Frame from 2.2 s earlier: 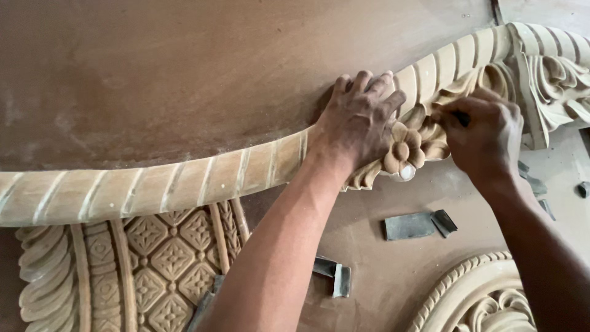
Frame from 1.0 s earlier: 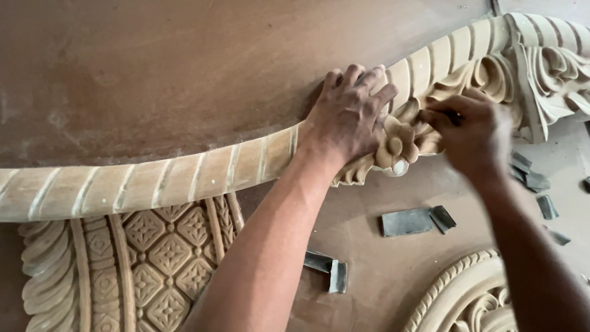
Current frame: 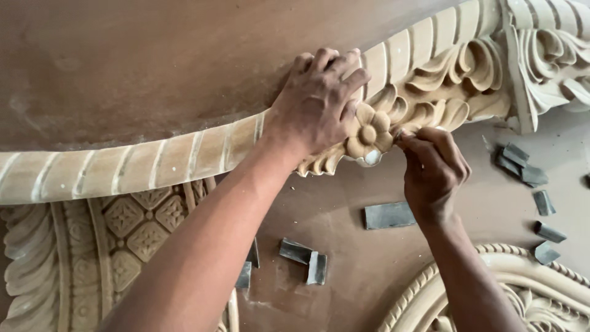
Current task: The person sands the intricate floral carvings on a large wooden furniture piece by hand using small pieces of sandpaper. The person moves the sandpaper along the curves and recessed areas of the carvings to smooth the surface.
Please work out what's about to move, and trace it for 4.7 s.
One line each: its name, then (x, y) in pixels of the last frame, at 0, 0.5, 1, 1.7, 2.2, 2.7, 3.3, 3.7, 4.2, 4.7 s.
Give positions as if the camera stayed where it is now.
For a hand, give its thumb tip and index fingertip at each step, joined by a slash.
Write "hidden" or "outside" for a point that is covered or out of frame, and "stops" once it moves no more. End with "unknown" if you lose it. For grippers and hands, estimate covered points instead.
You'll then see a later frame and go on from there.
small folded sandpaper piece: (406, 137) (439, 152) (440, 150) (431, 151) (459, 102) (459, 106) (442, 118) (446, 104) (461, 114) (449, 108)
right hand: (400, 137)/(406, 140) (426, 141)/(429, 141) (424, 138)/(432, 141) (407, 138)/(413, 139) (430, 102)/(438, 93) (431, 101)/(439, 99) (432, 105)/(430, 106) (435, 105)/(440, 98) (464, 113)/(468, 108) (451, 103)/(455, 105)

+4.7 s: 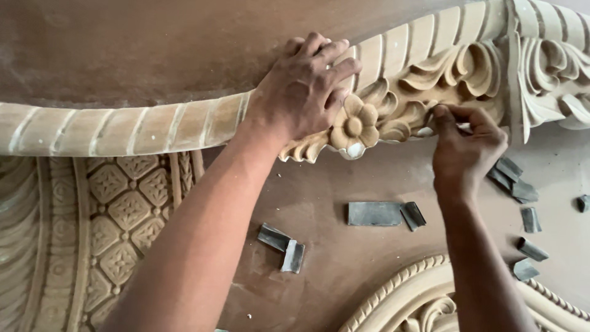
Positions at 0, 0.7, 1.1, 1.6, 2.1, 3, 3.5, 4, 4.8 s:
small folded sandpaper piece: (436, 112) (460, 118) (469, 100) (469, 100) (464, 101) (459, 119) (465, 123) (506, 113) (478, 100)
left hand: (341, 88)/(354, 65) (339, 88)/(353, 67) (341, 88)/(356, 65) (339, 87)/(355, 64) (338, 96)/(357, 59) (342, 93)/(357, 63) (344, 96)/(355, 64) (364, 80)/(344, 48) (372, 73)/(352, 48)
right hand: (438, 107)/(442, 110) (450, 111)/(457, 110) (464, 99)/(467, 95) (463, 94)/(469, 92) (461, 96)/(470, 94) (454, 120)/(459, 121) (453, 108)/(451, 111) (485, 117)/(494, 109) (479, 105)/(482, 98)

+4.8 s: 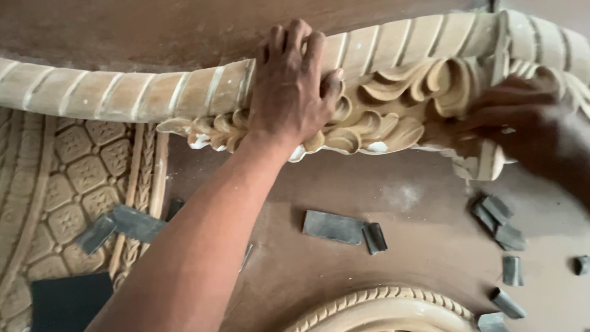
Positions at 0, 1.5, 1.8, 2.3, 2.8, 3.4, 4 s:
small folded sandpaper piece: (461, 127) (424, 142) (457, 121) (337, 219) (289, 122) hidden hidden
hinged wooden lid with carved floral trim: (171, 23) (171, 23) (171, 23) (159, 4) outside outside outside
left hand: (336, 74)/(316, 43) (334, 76)/(315, 46) (336, 76)/(317, 44) (289, 106)/(333, 130) (252, 76)/(352, 35) (227, 9)/outside outside
right hand: (461, 134)/(466, 126) (427, 149)/(425, 139) (474, 142)/(466, 131) (321, 225)/(328, 203) (281, 125)/(276, 101) (180, 92)/(174, 74) (189, 103)/(184, 91)

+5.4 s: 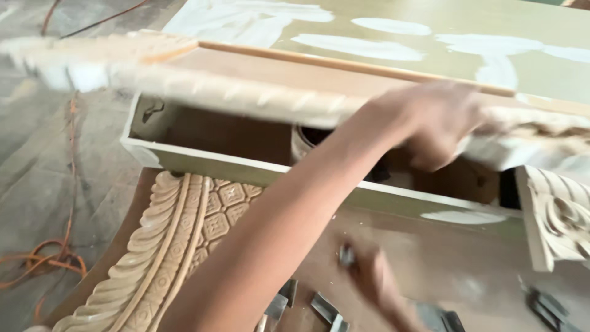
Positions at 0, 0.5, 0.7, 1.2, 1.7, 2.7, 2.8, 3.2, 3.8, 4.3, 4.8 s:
small folded sandpaper piece: (346, 255) outside outside (584, 310) (560, 206) (568, 198) (537, 201) (534, 208) (542, 197) (527, 205) (540, 181)
hinged wooden lid with carved floral trim: (277, 78) (348, 94) (365, 114) stops
left hand: (420, 144)/(487, 130) (371, 208)/(429, 207) (386, 217)/(444, 206) (472, 216)/(477, 195) (484, 217)/(481, 203) (480, 212)/(479, 200) (483, 212)/(480, 201) (480, 209)/(476, 197) (478, 210)/(476, 199) (479, 208)/(479, 196) (483, 211)/(481, 198)
right hand: (343, 258)/(340, 244) outside/(422, 326) outside (552, 300)/(561, 289) (544, 206)/(549, 199) (546, 199)/(551, 196) (528, 195)/(535, 194) (527, 210)/(525, 201) (523, 201)/(521, 196) (528, 203)/(528, 202) (520, 181)/(516, 174)

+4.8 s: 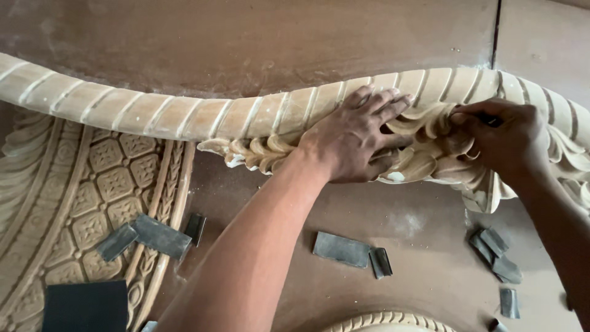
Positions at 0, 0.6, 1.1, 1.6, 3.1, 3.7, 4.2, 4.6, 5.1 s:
small folded sandpaper piece: (487, 119) (487, 115) (477, 117) (466, 132) (427, 111) (443, 126) (453, 103) (429, 104) (465, 108)
left hand: (404, 159)/(411, 141) (402, 161)/(413, 138) (403, 159)/(410, 137) (405, 158)/(412, 135) (373, 118)/(383, 88) (369, 115)/(387, 89) (363, 117)/(382, 100) (398, 154)/(384, 102) (360, 123)/(385, 106)
right hand: (465, 119)/(462, 110) (473, 108)/(466, 106) (460, 112)/(456, 111) (443, 132)/(442, 120) (415, 122)/(415, 119) (425, 121)/(421, 116) (428, 101)/(430, 95) (408, 104)/(410, 99) (444, 107)/(446, 106)

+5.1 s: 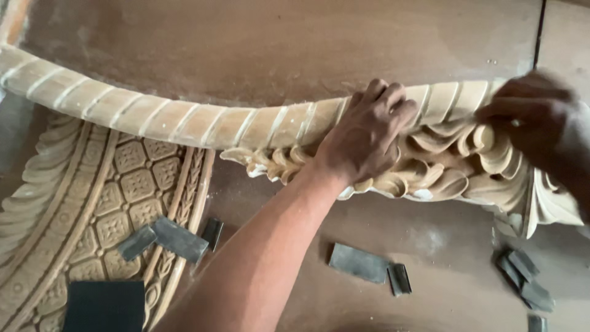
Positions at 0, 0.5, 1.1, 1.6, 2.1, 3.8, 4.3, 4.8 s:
small folded sandpaper piece: (493, 120) (440, 269) (417, 311) (273, 271) (235, 159) (227, 140) (240, 132) (235, 136)
left hand: (384, 131)/(410, 115) (390, 127)/(406, 112) outside/(426, 316) (278, 275)/(285, 253) (232, 167)/(236, 160) (219, 161)/(222, 159) (232, 143)/(250, 149) (220, 144)/(234, 157)
right hand: (471, 118)/(473, 117) (437, 282)/(438, 255) (411, 308)/(404, 298) (349, 269)/(351, 251) (372, 108)/(385, 94) (395, 131)/(401, 126) (396, 131)/(404, 118) (395, 130)/(407, 117)

